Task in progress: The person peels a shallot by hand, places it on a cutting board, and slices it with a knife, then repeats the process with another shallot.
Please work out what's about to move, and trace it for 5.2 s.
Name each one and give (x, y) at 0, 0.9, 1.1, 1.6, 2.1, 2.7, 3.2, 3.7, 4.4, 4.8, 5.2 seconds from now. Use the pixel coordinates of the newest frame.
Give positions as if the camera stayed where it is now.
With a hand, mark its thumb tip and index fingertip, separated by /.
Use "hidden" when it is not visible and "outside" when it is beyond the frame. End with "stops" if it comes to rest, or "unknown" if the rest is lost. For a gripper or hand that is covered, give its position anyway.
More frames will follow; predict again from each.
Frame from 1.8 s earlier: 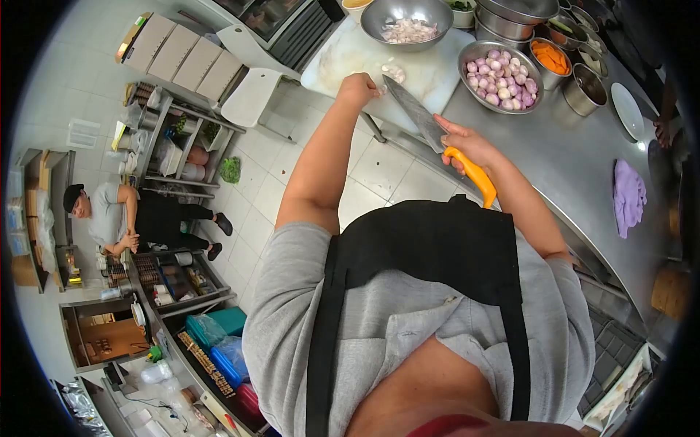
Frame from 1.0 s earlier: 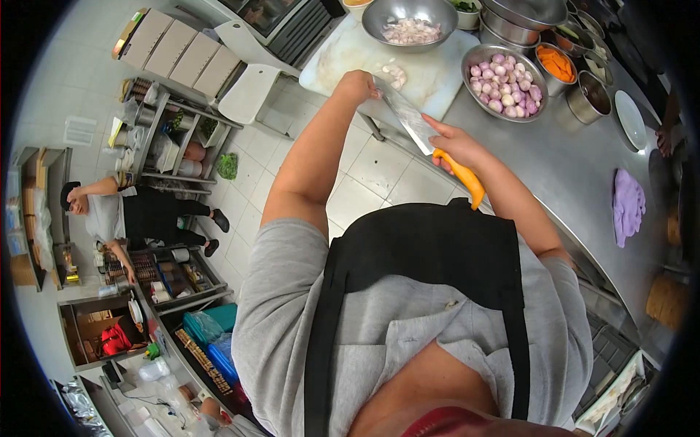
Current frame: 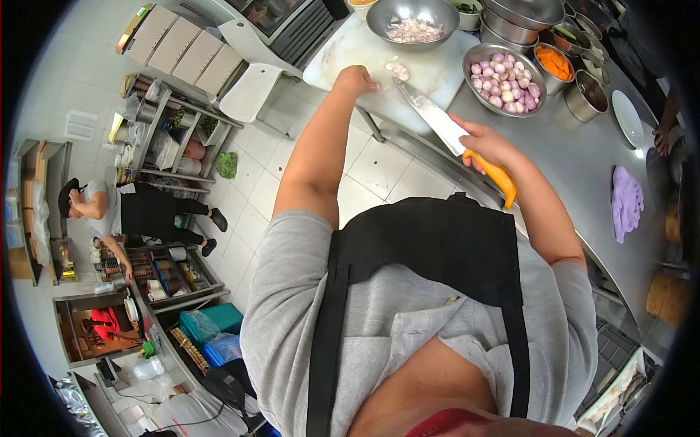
chef's knife with yellow handle: (456, 138) (420, 129) (419, 133) (426, 139) (450, 136) (436, 137) (433, 139) (444, 140) (441, 140) (438, 139) (430, 136)
right hand: (461, 138)/(450, 116) (423, 127)/(417, 108) (423, 131)/(417, 111) (430, 136)/(420, 115) (454, 135)/(443, 112) (438, 135)/(432, 115) (434, 135)/(425, 114) (448, 138)/(434, 117) (444, 138)/(436, 117) (442, 137)/(434, 117) (434, 135)/(426, 115)

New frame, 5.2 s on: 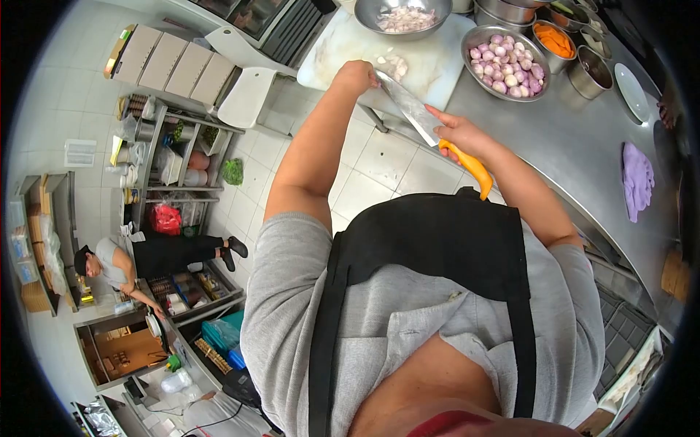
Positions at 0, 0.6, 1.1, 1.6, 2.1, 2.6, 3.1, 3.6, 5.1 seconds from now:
chef's knife with yellow handle: (434, 130) (442, 135) (450, 135) (465, 140) (455, 140) (448, 138) stops
left hand: (376, 84)/(369, 78) (376, 82)/(365, 75) (378, 72)/(373, 69) (370, 84)/(367, 78) (368, 88)/(367, 83) (369, 89)/(364, 83) (370, 92)/(353, 75) stops
right hand: (439, 129)/(428, 108) (444, 132)/(428, 109) (454, 133)/(438, 110) (468, 139)/(453, 116) (460, 139)/(449, 116) (455, 133)/(441, 111) (449, 136)/(435, 115) (452, 137)/(438, 115) (452, 133)/(433, 111)

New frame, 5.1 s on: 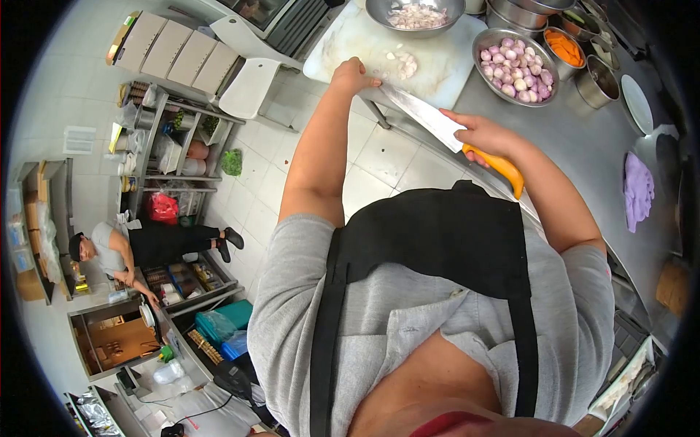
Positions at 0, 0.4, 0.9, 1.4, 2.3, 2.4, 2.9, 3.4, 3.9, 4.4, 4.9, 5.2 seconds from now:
chef's knife with yellow handle: (456, 137) (466, 121) (475, 110) (447, 85) (411, 116) (405, 111) (392, 111) (445, 66) (508, 93) (543, 122) (586, 148) (561, 136)
peeled shallot, first sliced: (377, 78) (389, 70) (397, 64) (396, 66) (387, 66) (384, 64) (368, 67) outside hidden hidden hidden hidden
peeled purple shallot: hidden hidden hidden hidden hidden hidden hidden hidden hidden hidden (526, 56) (480, 20)
left hand: (379, 85)/(359, 71) (379, 56)/(378, 49) (390, 84)/(409, 67) (359, 56)/(350, 47) (397, 57)/(368, 47) (398, 59)/(368, 46) (369, 55)/(358, 49) outside (403, 1)/outside (487, 9)/(487, 4) (532, 58)/(525, 49) (472, 4)/(482, 13)
right hand: (460, 133)/(442, 110) (478, 129)/(457, 98) (493, 132)/(477, 106) (460, 101)/(451, 84) (414, 119)/(413, 96) (409, 117)/(408, 93) (396, 114)/(392, 90) (449, 72)/(447, 41) (515, 114)/(518, 80) (547, 141)/(552, 112) (587, 165)/(594, 140) (567, 156)/(562, 139)

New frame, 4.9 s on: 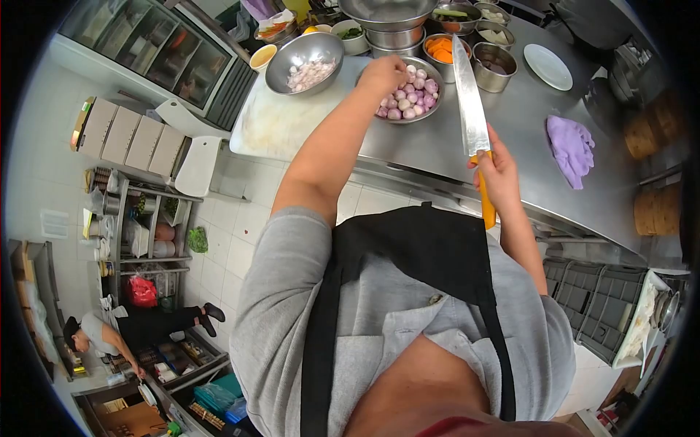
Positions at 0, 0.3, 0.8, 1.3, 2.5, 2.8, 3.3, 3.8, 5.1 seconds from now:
chef's knife with yellow handle: (476, 134) (443, 136) (360, 157) (336, 156) (325, 149) (327, 153) (325, 151) (325, 150) (340, 151)
peeled purple shallot: (404, 75) (349, 62) (294, 132) stops
left hand: (409, 75)/(403, 69) (338, 51)/(351, 54) (295, 127)/(291, 124) (297, 131)/(291, 127) (294, 131)/(289, 128) (296, 133)/(291, 129) (296, 132)/(290, 129) (294, 133)/(289, 131) (297, 132)/(291, 126)
right hand: (481, 150)/(484, 123) (454, 151)/(447, 138) (369, 164)/(363, 149) (355, 167)/(334, 144) (342, 160)/(317, 139) (344, 164)/(319, 142) (341, 161)/(318, 140) (341, 160)/(316, 140) (353, 158)/(328, 132)

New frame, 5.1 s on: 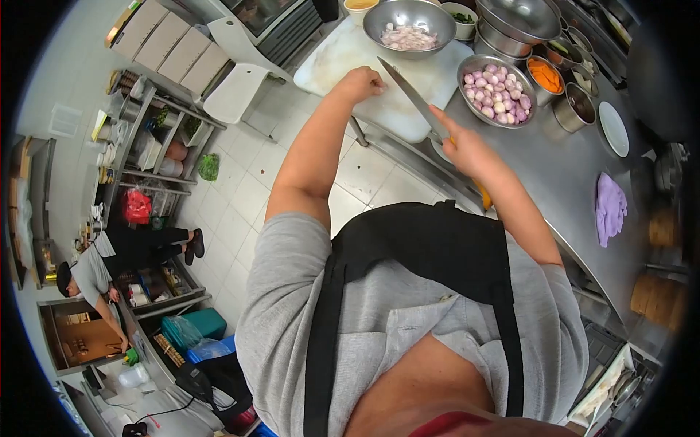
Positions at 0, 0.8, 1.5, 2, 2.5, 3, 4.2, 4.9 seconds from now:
chef's knife with yellow handle: (439, 127) (433, 134) (427, 126) (426, 127) (421, 122) (416, 123) (428, 132) (430, 123)
right hand: (449, 139)/(433, 103) (443, 147)/(428, 114) (442, 147)/(423, 113) (437, 144)/(418, 112) (433, 138)/(415, 105) (429, 142)/(412, 109) (439, 147)/(423, 112) (438, 139)/(422, 105)

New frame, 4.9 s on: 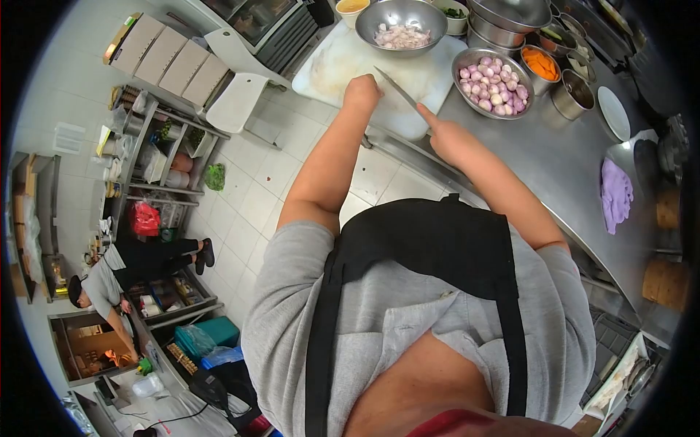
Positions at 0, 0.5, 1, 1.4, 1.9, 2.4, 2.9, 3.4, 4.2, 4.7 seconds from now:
chef's knife with yellow handle: (428, 119) (429, 128) (425, 126) (433, 125) (435, 119) (456, 136) (396, 126) (390, 88) (453, 104) (493, 119)
peeled purple shallot: (381, 93) (379, 91) (380, 90) (375, 82) (382, 80) (374, 82) (375, 80) (373, 43) hidden hidden
peeled purple shallot: hidden hidden hidden hidden hidden hidden hidden hidden (496, 70) (408, 51)
left hand: (380, 90)/(373, 85) (381, 90)/(373, 86) (379, 87)/(373, 85) (375, 82)/(370, 79) (378, 76)/(388, 68) (365, 71)/(369, 67) (373, 70)/(366, 60) (366, 22)/(362, 12) (500, 73)/(490, 62) (416, 52)/(415, 46)
right hand: (437, 135)/(418, 102) (442, 144)/(422, 110) (436, 139)/(417, 106) (446, 138)/(424, 104) (446, 130)/(419, 106) (465, 148)/(455, 118) (400, 131)/(400, 108) (395, 95)/(393, 67) unknown

